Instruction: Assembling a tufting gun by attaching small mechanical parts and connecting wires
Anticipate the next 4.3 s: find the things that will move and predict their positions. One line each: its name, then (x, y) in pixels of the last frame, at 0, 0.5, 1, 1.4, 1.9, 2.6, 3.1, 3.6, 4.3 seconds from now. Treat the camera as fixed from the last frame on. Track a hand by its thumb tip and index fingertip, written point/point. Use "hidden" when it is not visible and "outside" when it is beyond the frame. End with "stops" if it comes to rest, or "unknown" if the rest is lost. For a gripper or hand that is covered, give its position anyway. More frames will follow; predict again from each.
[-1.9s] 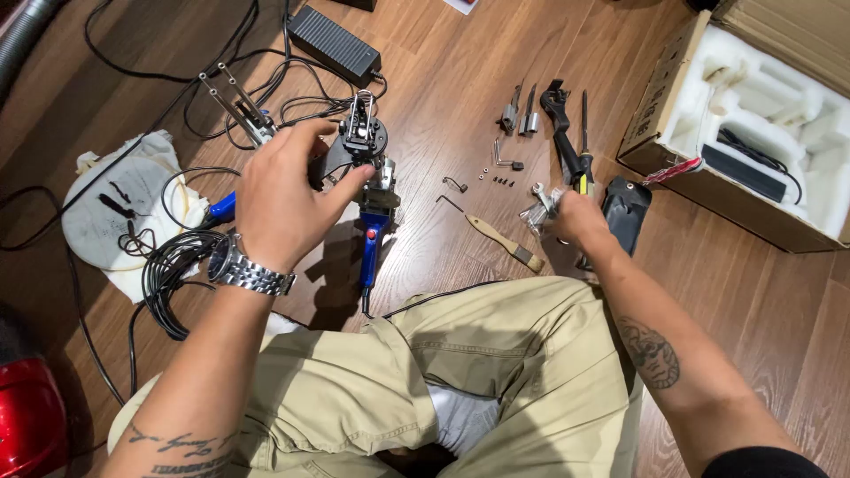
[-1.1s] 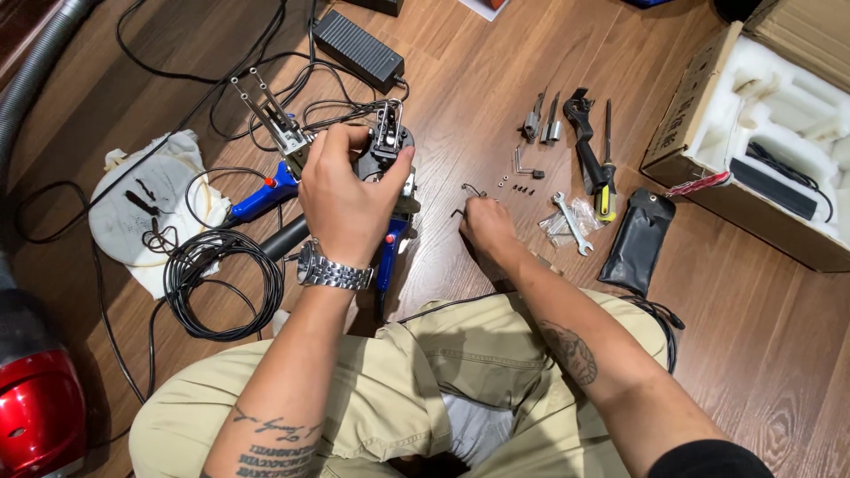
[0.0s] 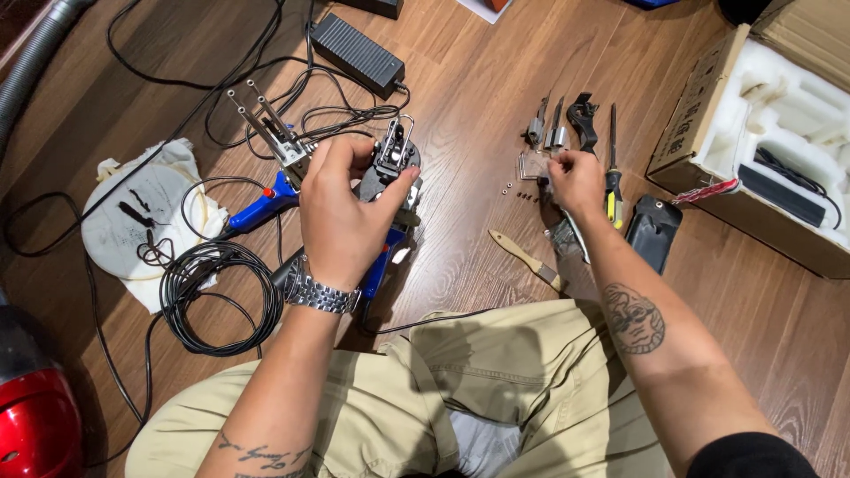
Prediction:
blue-handled tufting gun with round black head: (397, 203) (397, 199) (395, 209) (393, 218) (393, 222) (385, 224) stops
black hex key: (487, 199) (478, 179) (453, 121) (354, 234) (333, 284) (305, 237) (317, 243) (283, 293) hidden
small bent metal hook part: (549, 158) (547, 161) (544, 167) (540, 172) (533, 183) stops
U-shaped metal wire foot: (400, 135) (401, 133) (404, 145) (408, 148) (405, 152) (383, 149) (395, 152) (387, 149) (388, 150)
left hand: (417, 173)/(375, 154) (416, 170)/(376, 148) (412, 185)/(377, 161) (384, 217)/(363, 166) (392, 224)/(367, 172) (378, 216)/(357, 152) (381, 217)/(368, 157) (378, 212)/(365, 160) (378, 208)/(366, 168)
right hand: (551, 167)/(551, 165) (564, 155)/(555, 152) (476, 145)/(476, 111) (455, 181)/(446, 169) (439, 200)/(438, 182) (414, 191)/(417, 154) (412, 203)/(430, 159) (427, 197)/(420, 184) (406, 216)/(391, 211)

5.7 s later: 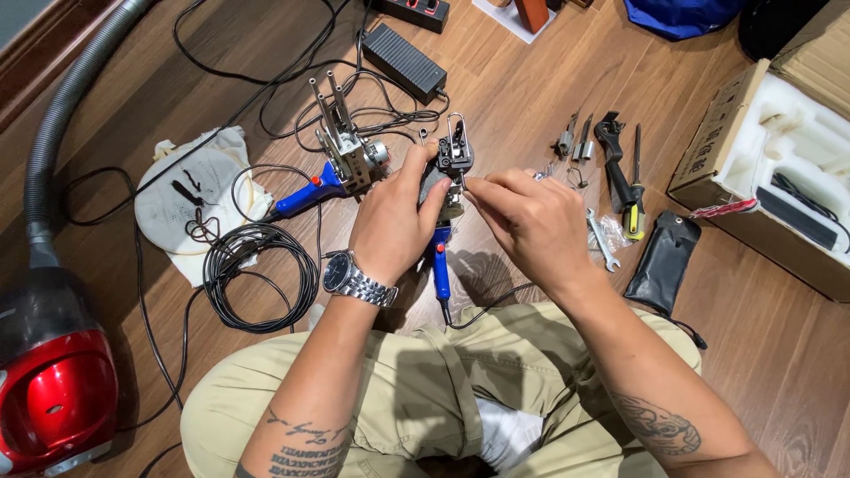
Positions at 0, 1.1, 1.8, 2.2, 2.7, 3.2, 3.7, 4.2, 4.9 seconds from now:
black hex key: (464, 187) (464, 181) (464, 181) (463, 179) (496, 176) (500, 175) (476, 184) (450, 194) (440, 194)
left hand: (443, 185)/(435, 154) (443, 186)/(438, 156) (444, 186)/(435, 154) (441, 186)/(435, 154) (443, 186)/(437, 153) (443, 187)/(436, 149) (442, 188)/(436, 152) (438, 198)/(440, 153) (432, 210)/(441, 139)
right hand: (478, 191)/(469, 191) (477, 186)/(486, 194) (458, 185)/(476, 181) (456, 182)/(481, 184) (462, 177)/(497, 163) (469, 167)/(471, 201) (463, 166)/(475, 193) (447, 216)/(433, 200) (439, 204)/(444, 185)

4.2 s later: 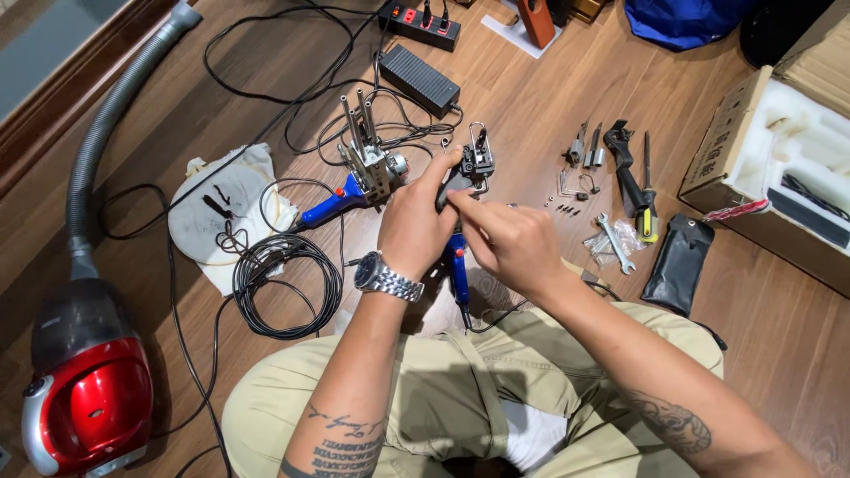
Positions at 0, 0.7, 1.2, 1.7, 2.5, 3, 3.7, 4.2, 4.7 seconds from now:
black hex key: (470, 194) (460, 194) (520, 175) hidden hidden hidden hidden hidden hidden
left hand: (458, 199)/(459, 156) (452, 210)/(460, 144) (472, 185)/(465, 145) (477, 184)/(479, 164) stops
right hand: (468, 214)/(455, 200) (460, 203)/(464, 186) (521, 181)/(523, 174) (491, 179)/(484, 186) (484, 187)/(489, 183) (498, 182)/(488, 185) (487, 186)/(493, 183) (496, 180)/(483, 191) (492, 182)/(484, 188)

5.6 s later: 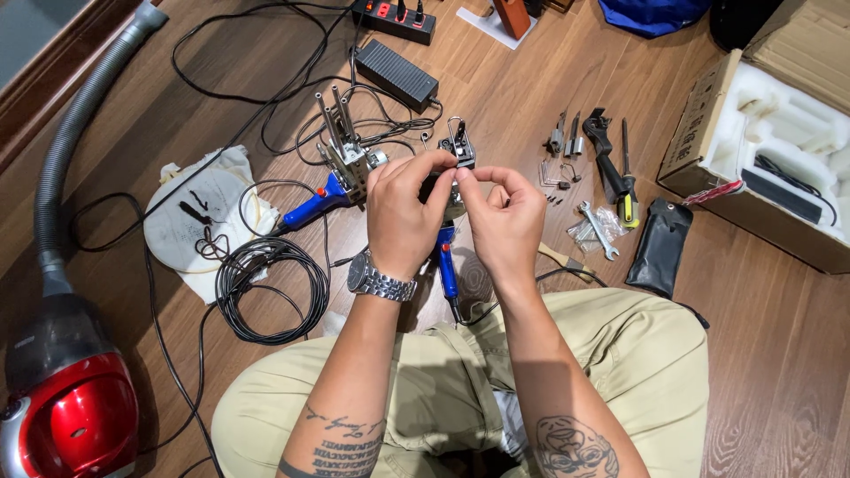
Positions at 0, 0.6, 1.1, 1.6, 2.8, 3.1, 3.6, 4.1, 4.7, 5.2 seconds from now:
small black square clamp plate: (464, 162) (462, 165) (463, 167) (462, 168) (462, 170) (462, 172) (464, 184) (449, 202) (441, 193) (440, 194)
left hand: (452, 175)/(457, 165) (465, 180)/(456, 169) (464, 176)/(458, 168) (456, 175)/(458, 167) (456, 178)/(458, 172) (457, 182)/(459, 175) (456, 192)/(460, 184) (450, 216)/(450, 199) (432, 206)/(438, 191) (435, 205)/(438, 193)
right hand: (460, 177)/(470, 178) (475, 164)/(467, 174) (476, 164)/(466, 179) (472, 173)/(464, 178) (473, 175)/(462, 181) (473, 178)/(465, 179) (470, 194)/(464, 192) (454, 208)/(457, 202) (479, 160)/(468, 163) (463, 170)/(466, 160)

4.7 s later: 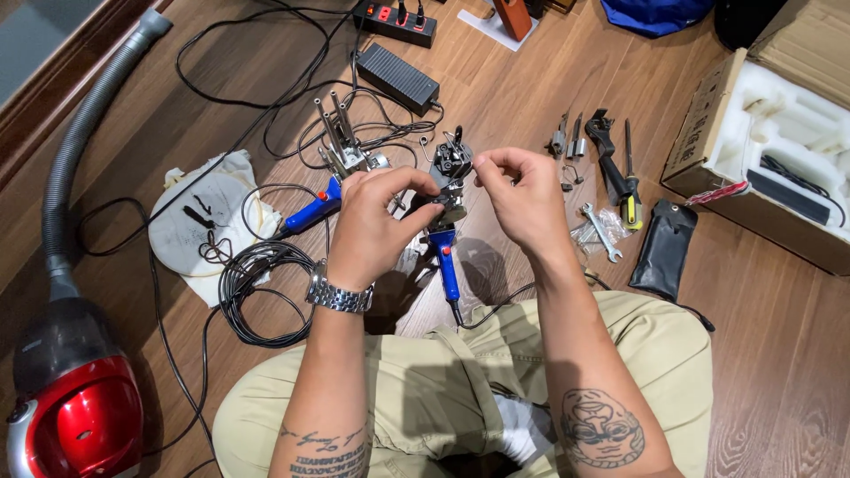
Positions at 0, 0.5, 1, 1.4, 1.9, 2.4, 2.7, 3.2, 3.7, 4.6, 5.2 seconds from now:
blue-handled tufting gun with round black head: (448, 210) (448, 210) (448, 210) (448, 210) (448, 210) (448, 210) (448, 210) (448, 210) (448, 210) (461, 229) (463, 218)
U-shaped metal wire foot: (454, 149) (454, 149) (498, 121) (640, 192) (588, 210) (510, 198) (521, 195) (746, 271) stops
small black square clamp plate: (442, 198) (441, 199) (456, 196) (562, 244) (558, 217) (493, 213) (499, 207) (727, 268) stops
black leather tool pouch: (663, 248) (663, 248) (663, 248) (663, 248) (663, 248) (663, 248) (663, 248) (663, 248) (509, 197) (709, 237) (709, 237)
left hand: (433, 210)/(440, 196) (437, 210)/(439, 198) (457, 205)/(451, 197) (563, 254)/(573, 241) (552, 230)/(554, 218) (484, 228)/(488, 213) (495, 219)/(498, 206) (480, 217)/(478, 199) (436, 237)/(433, 226) (457, 211)/(439, 182) (489, 181)/(452, 161)
right hand: (481, 163)/(469, 167) (464, 174)/(468, 164) (498, 151)/(506, 141) (640, 212)/(649, 203) (592, 223)/(596, 216) (512, 216)/(513, 209) (525, 213)/(527, 201) (540, 223)/(540, 216) (498, 244)/(504, 206) (485, 205)/(465, 165) (481, 249)/(489, 226)

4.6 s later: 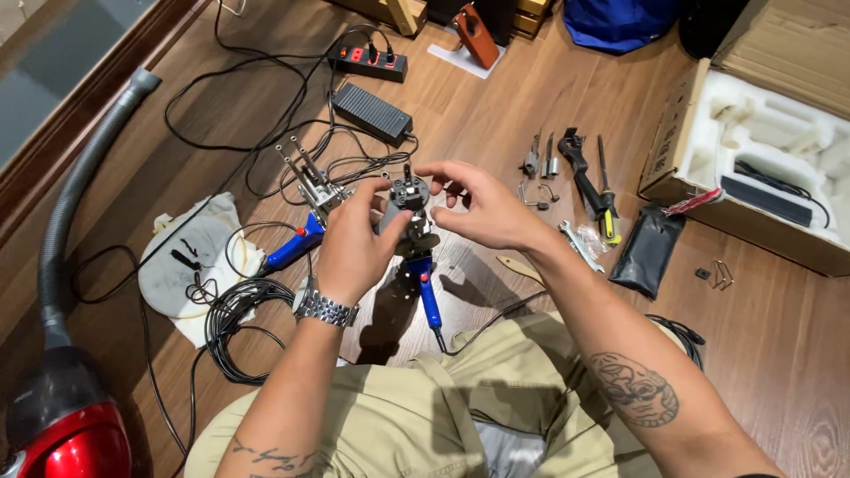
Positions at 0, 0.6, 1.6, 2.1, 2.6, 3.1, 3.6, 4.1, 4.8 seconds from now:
blue-handled tufting gun with round black head: (417, 239) (418, 227) (427, 247) (445, 265) stops
black hex key: hidden hidden hidden (514, 223) (500, 244) (528, 222) (502, 236) (497, 242) (491, 249)
left hand: (408, 220)/(390, 189) (440, 189)/(401, 167) (446, 232)/(458, 192) (466, 280)/(470, 210) (469, 267)/(458, 217) (484, 263)/(464, 215) (493, 261)/(465, 216) (492, 261)/(460, 220) (489, 260)/(458, 223)
right hand: (440, 213)/(418, 170) (450, 256)/(460, 231) (476, 307)/(456, 297) (518, 234)/(505, 227) (529, 245)/(516, 241) (540, 238)/(556, 251) (520, 247)/(508, 235) (520, 254)/(507, 250) (503, 267)/(502, 265)

